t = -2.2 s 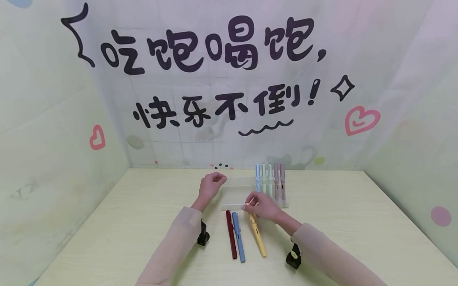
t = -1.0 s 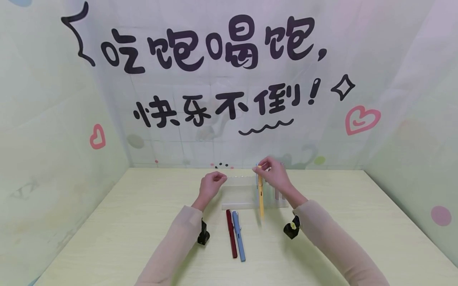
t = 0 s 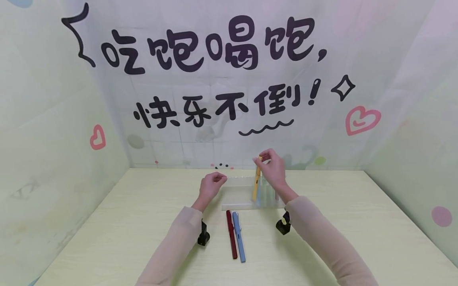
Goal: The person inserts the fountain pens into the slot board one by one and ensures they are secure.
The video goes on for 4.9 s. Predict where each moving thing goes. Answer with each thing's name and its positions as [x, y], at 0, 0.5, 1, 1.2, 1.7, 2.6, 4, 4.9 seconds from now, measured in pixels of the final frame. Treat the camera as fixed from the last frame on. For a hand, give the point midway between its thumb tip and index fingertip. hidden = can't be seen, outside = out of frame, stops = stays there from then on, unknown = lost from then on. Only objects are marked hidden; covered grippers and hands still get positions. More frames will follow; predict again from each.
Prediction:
right hand: [250, 158] [249, 161] [247, 165] [246, 166] [245, 167] [245, 166] [241, 176] [225, 215]

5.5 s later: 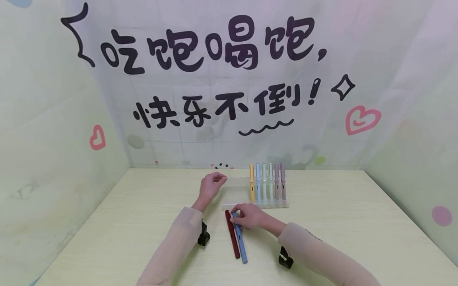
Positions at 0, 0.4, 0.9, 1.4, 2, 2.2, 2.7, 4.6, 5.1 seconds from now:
blue fountain pen: [240, 238] [242, 238] [250, 239] [253, 239] [255, 234] [255, 234] [253, 225] [249, 179] [247, 183]
right hand: [225, 217] [229, 218] [232, 219] [235, 219] [234, 214] [234, 212] [234, 203] [241, 160] [239, 165]

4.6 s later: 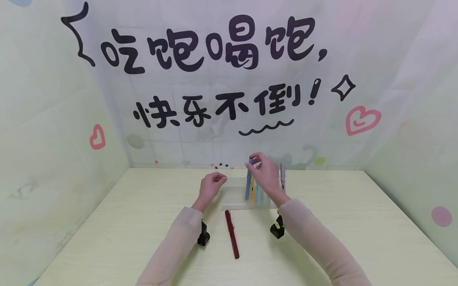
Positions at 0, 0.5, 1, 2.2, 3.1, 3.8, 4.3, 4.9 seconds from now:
right hand: [241, 160] [239, 165] [237, 167] [238, 167] [238, 166] [237, 175] [233, 196] [228, 217]

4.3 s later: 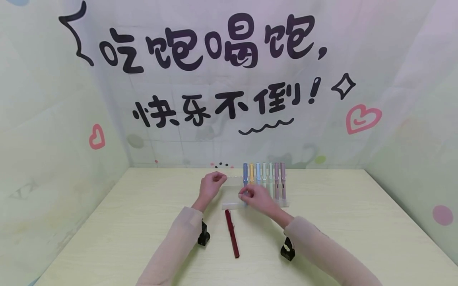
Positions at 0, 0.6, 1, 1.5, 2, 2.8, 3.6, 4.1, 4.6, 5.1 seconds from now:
dark red fountain pen: [232, 234] [232, 234] [232, 234] [240, 234] [250, 230] [252, 225] [249, 214] [246, 191] [244, 180] [243, 179]
right hand: [233, 196] [228, 217] [226, 223] [229, 219] [234, 219] [231, 205] [234, 192] [236, 171] [237, 161] [236, 161]

